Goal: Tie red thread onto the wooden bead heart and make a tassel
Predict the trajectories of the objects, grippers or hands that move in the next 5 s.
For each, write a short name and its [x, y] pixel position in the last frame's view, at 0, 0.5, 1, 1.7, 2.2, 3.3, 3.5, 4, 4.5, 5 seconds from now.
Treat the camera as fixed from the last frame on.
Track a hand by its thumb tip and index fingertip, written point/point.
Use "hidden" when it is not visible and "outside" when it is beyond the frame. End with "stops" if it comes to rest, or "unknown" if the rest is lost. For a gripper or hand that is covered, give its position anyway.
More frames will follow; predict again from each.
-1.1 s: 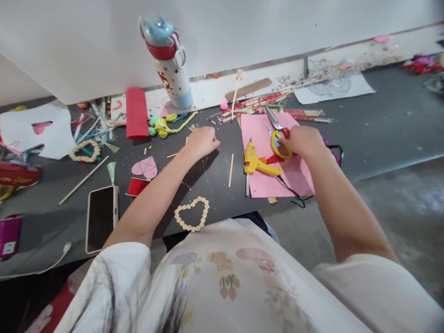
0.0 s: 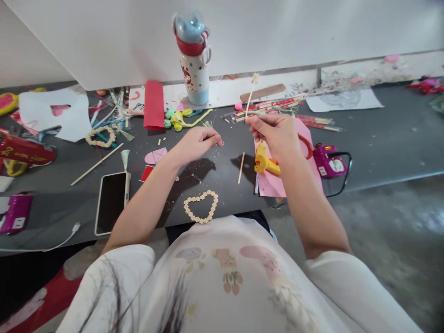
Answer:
piece of red thread: hidden hidden hidden hidden [215, 155] [191, 180] [191, 180] [190, 179] [192, 174] [193, 174]
left hand: [222, 138]/[221, 148] [222, 141]/[223, 149] [205, 147]/[204, 155] [187, 143]/[194, 136] [216, 158]/[219, 159] [184, 148]/[187, 150] [181, 145]/[185, 147] [177, 137]/[181, 141] [178, 151]/[182, 146] [183, 164]/[187, 163]
right hand: [249, 118]/[246, 121] [241, 137]/[238, 143] [259, 117]/[252, 124] [237, 133]/[234, 135] [221, 148]/[218, 146] [197, 185]/[192, 187] [197, 185]/[194, 188] [197, 184]/[193, 186] [198, 179]/[193, 179] [201, 181]/[196, 181]

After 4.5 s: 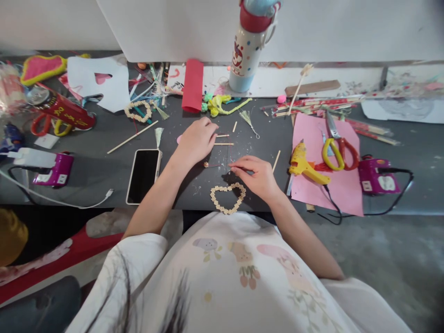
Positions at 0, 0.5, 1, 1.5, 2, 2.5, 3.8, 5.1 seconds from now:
piece of red thread: [228, 162] [229, 162] [228, 167] [227, 167] [228, 167] [228, 168] [222, 172] [226, 172]
left hand: [215, 135]/[218, 131] [219, 150]/[221, 150] [224, 164]/[228, 161] [228, 173]/[232, 174] [229, 175]/[232, 176] [231, 178]/[235, 179] [221, 181]/[224, 179] [225, 179]/[228, 177]
right hand: [233, 168]/[228, 167] [236, 170]/[231, 169] [235, 177]/[229, 176] [235, 179]/[229, 179] [237, 179]/[232, 178] [237, 178]/[233, 178] [235, 191]/[232, 186] [236, 190]/[234, 191]

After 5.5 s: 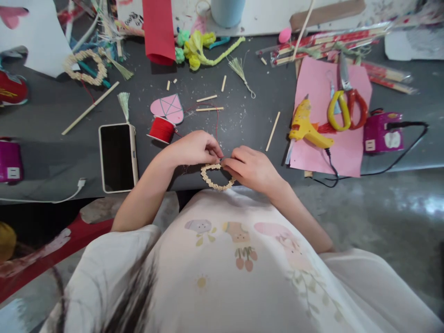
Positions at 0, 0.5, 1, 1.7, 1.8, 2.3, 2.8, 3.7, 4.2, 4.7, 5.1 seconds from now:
piece of red thread: [218, 143] [219, 142] [218, 141] [218, 146] [218, 150] [219, 144] [220, 145] [223, 151] [224, 153] [220, 146] [217, 141]
left hand: [216, 163]/[221, 160] [214, 161]/[222, 160] [210, 161]/[221, 161] [214, 150]/[220, 150] [214, 145]/[219, 146] [213, 152]/[222, 155] [217, 155]/[220, 159] [218, 158]/[222, 161] [219, 153]/[221, 158] [217, 143]/[223, 140] [212, 160]/[210, 156]
right hand: [228, 165]/[225, 166] [225, 165]/[225, 165] [221, 163]/[223, 165] [222, 164]/[223, 165] [222, 164]/[223, 167] [222, 164]/[225, 165] [223, 163]/[226, 164] [228, 167]/[232, 165] [225, 159]/[226, 157] [225, 153]/[224, 154] [228, 150]/[227, 151]

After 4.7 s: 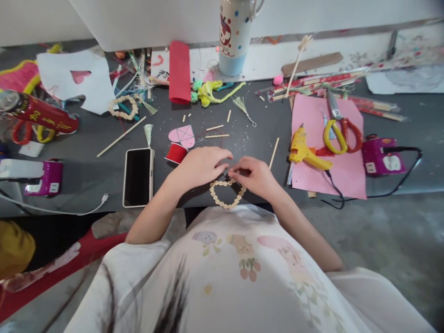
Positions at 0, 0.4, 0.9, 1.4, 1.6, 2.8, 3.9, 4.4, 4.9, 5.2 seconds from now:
wooden bead heart: [228, 192] [229, 193] [229, 193] [230, 189] [231, 186] [234, 185] [232, 183] [231, 179] [230, 176] [227, 181]
left hand: [224, 165]/[229, 163] [220, 180]/[218, 175] [224, 185]/[221, 183] [224, 183]/[222, 180] [223, 180]/[222, 178] [221, 182]/[225, 180] [226, 183]/[228, 181] [222, 175]/[221, 176] [224, 162]/[223, 164] [223, 165]/[223, 167]
right hand: [231, 173]/[230, 174] [233, 171]/[233, 171] [233, 171]/[232, 171] [229, 171]/[230, 173] [228, 169]/[229, 170] [229, 187]/[232, 178] [225, 179]/[228, 171] [225, 165]/[234, 172] [234, 162]/[232, 165] [235, 169]/[229, 169]

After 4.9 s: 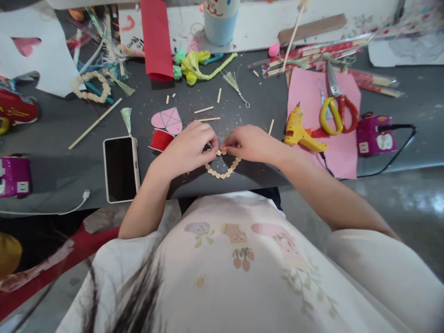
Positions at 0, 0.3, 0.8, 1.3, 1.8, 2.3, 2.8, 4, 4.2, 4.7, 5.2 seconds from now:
wooden bead heart: [222, 164] [219, 169] [218, 172] stops
left hand: [215, 149]/[214, 151] [214, 152]/[213, 154] [214, 151]/[214, 152] [209, 117]/[207, 123] [209, 117]/[208, 123] [207, 126]/[207, 126] [203, 156]/[203, 158] [205, 151]/[212, 152] [214, 158]/[217, 158] [215, 157]/[214, 158] [214, 154]/[217, 153]
right hand: [226, 149]/[224, 151] [227, 156]/[221, 156] [217, 159]/[216, 160] [221, 156]/[216, 157] [223, 157]/[217, 157] [224, 156]/[218, 155] [221, 156]/[221, 152] [219, 157]/[216, 155] stops

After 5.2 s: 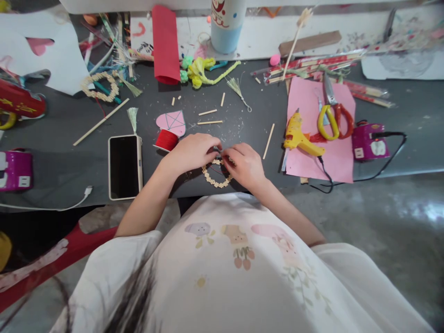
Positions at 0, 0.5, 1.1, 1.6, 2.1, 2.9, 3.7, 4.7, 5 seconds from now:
left hand: [217, 154]/[220, 153] [216, 154]/[215, 157] [218, 151]/[219, 154] [217, 154]/[216, 156] [220, 156]/[217, 159] [217, 152]/[219, 153] [215, 149]/[215, 151] [213, 137]/[214, 140] [210, 139]/[213, 141]
right hand: [225, 156]/[222, 157] [227, 156]/[222, 158] [227, 157]/[220, 158] [228, 156]/[224, 160] [226, 154]/[226, 159] [226, 154]/[225, 158] [226, 154]/[224, 159] [226, 168]/[224, 170] [225, 166]/[222, 168]

